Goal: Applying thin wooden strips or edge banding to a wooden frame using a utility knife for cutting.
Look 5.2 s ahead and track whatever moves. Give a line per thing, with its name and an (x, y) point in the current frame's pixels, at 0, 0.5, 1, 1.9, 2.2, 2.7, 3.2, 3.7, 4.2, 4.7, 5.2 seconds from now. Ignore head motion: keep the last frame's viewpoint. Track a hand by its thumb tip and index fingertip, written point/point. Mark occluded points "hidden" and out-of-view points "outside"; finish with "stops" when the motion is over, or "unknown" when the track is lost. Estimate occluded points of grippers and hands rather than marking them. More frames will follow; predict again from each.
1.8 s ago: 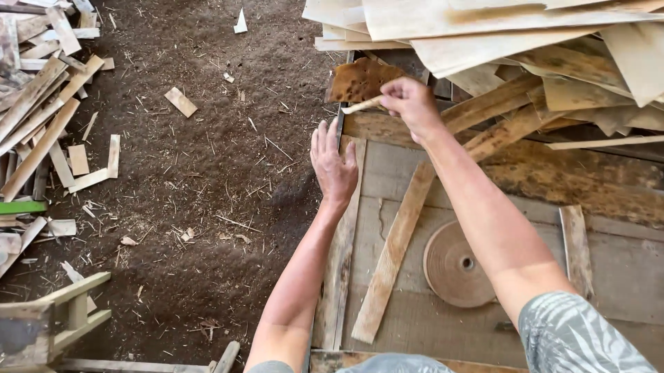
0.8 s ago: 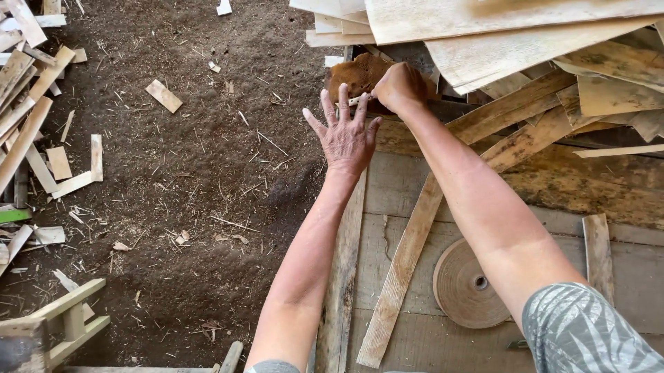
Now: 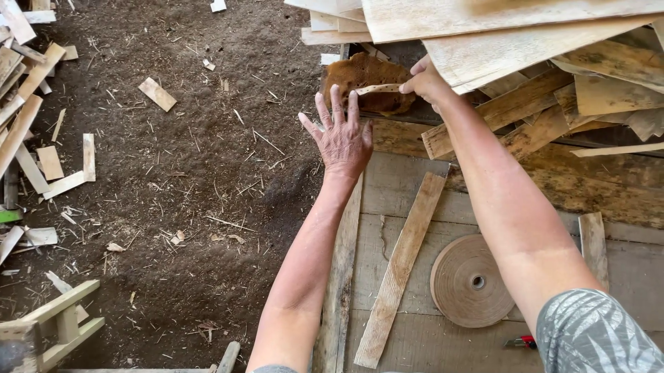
short perforated paper tape strip: (379, 88) (380, 90) (377, 88) (397, 97) (356, 147) (352, 146) (353, 147) (355, 144) (353, 145) hidden hidden
left hand: (371, 125)/(353, 91) (384, 119)/(375, 87) (402, 117)/(392, 81) (337, 149)/(321, 126) (341, 182)/(331, 162) (352, 185)/(337, 164) (353, 187)/(335, 161) (354, 191)/(342, 152) stops
right hand: (403, 89)/(412, 72) (400, 87)/(410, 74) (393, 85)/(398, 86) (415, 107)/(419, 104) (382, 151)/(384, 149) (371, 145)/(374, 141) (372, 141)/(375, 137) (368, 134)/(366, 125) (370, 129)/(368, 125) (342, 173)/(335, 155) (352, 170)/(351, 140)

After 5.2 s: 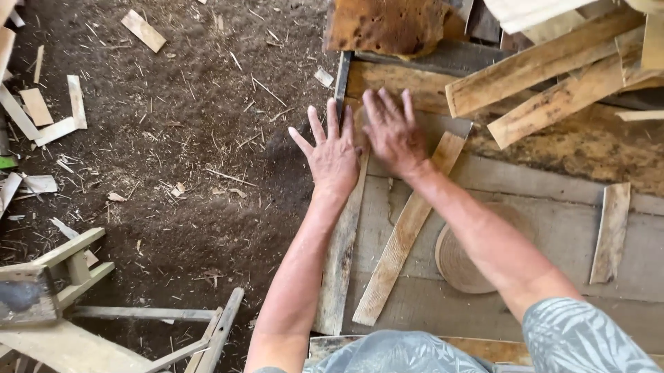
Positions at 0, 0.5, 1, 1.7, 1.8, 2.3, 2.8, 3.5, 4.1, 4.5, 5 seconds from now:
large brown tape roll: (482, 249) (482, 249) (482, 249) (482, 249) (482, 249) (482, 249) (482, 249) (482, 249) (482, 249) (512, 227) (515, 224)
red utility knife: (530, 306) (530, 306) (530, 306) (530, 306) (530, 306) (530, 306) (530, 306) (521, 297) (543, 262) (555, 271) (538, 278)
left hand: (361, 151)/(347, 109) (362, 152)/(348, 110) (362, 151)/(346, 109) (362, 152)/(342, 119) (361, 153)/(341, 123) (373, 240)/(369, 224) (385, 316)/(390, 300) (480, 304)/(473, 298) (447, 275)/(432, 266) (471, 262)/(456, 241) (490, 283)/(483, 279)
right hand: (363, 128)/(364, 93) (373, 121)/(373, 89) (372, 120)/(365, 92) (380, 116)/(380, 83) (386, 127)/(385, 95) (410, 282)/(408, 264) (467, 331)/(467, 315) (521, 301)/(526, 294) (524, 262)/(531, 251) (533, 266)/(541, 250) (511, 271)/(529, 258)

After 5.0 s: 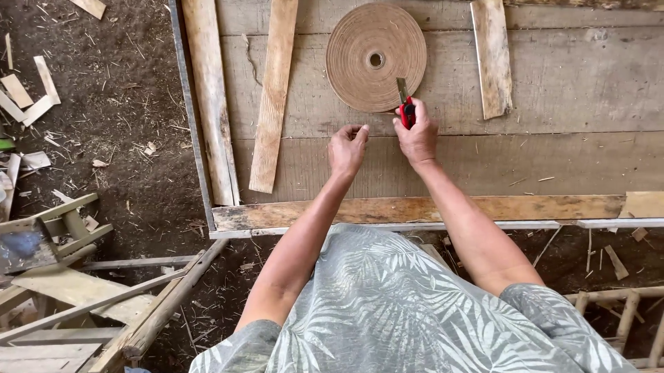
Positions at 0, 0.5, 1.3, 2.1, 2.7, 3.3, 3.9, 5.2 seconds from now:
short perforated paper tape strip: hidden hidden hidden hidden hidden (335, 133) (328, 153) (294, 155)
red utility knife: (407, 110) (397, 114) (348, 148) (361, 129) (358, 129) (382, 136) (395, 138) (395, 138)
left hand: (367, 128)/(366, 131) (374, 123)/(372, 126) (329, 138)/(330, 137) (332, 139)/(340, 124) (333, 139)/(338, 123) (331, 141)/(335, 122) (325, 165)/(311, 138) (239, 182)/(231, 172)
right hand: (396, 120)/(406, 99) (388, 122)/(398, 103) (339, 158)/(344, 135) (372, 139)/(360, 119) (371, 138)/(357, 123) (392, 147)/(383, 128) (345, 162)/(341, 160) (308, 147)/(308, 131)

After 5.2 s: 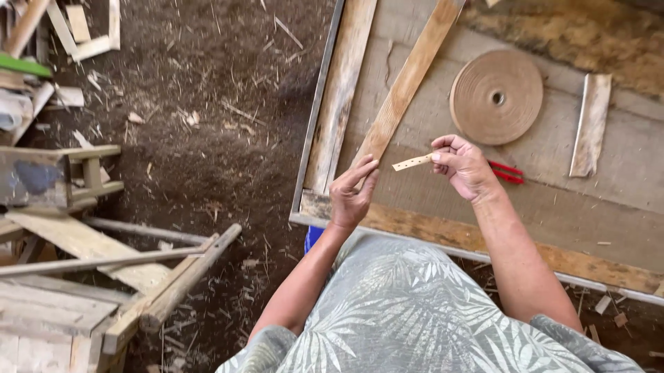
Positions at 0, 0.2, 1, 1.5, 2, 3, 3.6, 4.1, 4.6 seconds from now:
short perforated paper tape strip: (413, 162) (419, 108) outside outside outside outside outside outside (397, 16)
left hand: (377, 172)/(377, 160) (353, 124)/(349, 103) outside outside outside outside outside outside (315, 87)/(308, 58)
right hand: (433, 158)/(435, 144) (441, 105)/(445, 90) outside outside outside outside outside outside unknown

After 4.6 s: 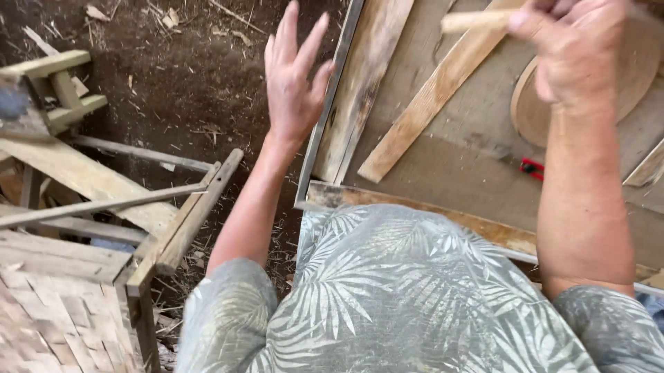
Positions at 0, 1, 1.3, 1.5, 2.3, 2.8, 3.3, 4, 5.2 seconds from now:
short perforated paper tape strip: outside (349, 203) (347, 201) (348, 202) (357, 205) (354, 197) (336, 200) (326, 182) (327, 181)
left hand: (333, 60)/(325, 19) (326, 187)/(319, 166) (322, 188)/(316, 174) (322, 188)/(320, 170) (323, 186)/(321, 167) (319, 186)/(321, 160) (318, 186)/(316, 164) (317, 185)/(310, 174) (313, 187)/(319, 178)

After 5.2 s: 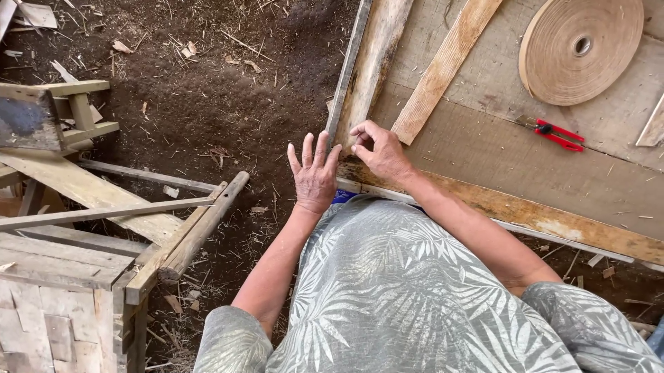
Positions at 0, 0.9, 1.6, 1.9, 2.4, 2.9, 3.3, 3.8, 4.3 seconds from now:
right hand: (352, 149)/(351, 134) (363, 137)/(365, 121) (363, 147)/(363, 136) (358, 148)/(360, 136) (361, 143)/(362, 137) (356, 145)/(362, 138) (354, 145)/(367, 135) (355, 143)/(364, 141) (342, 173)/(340, 151)

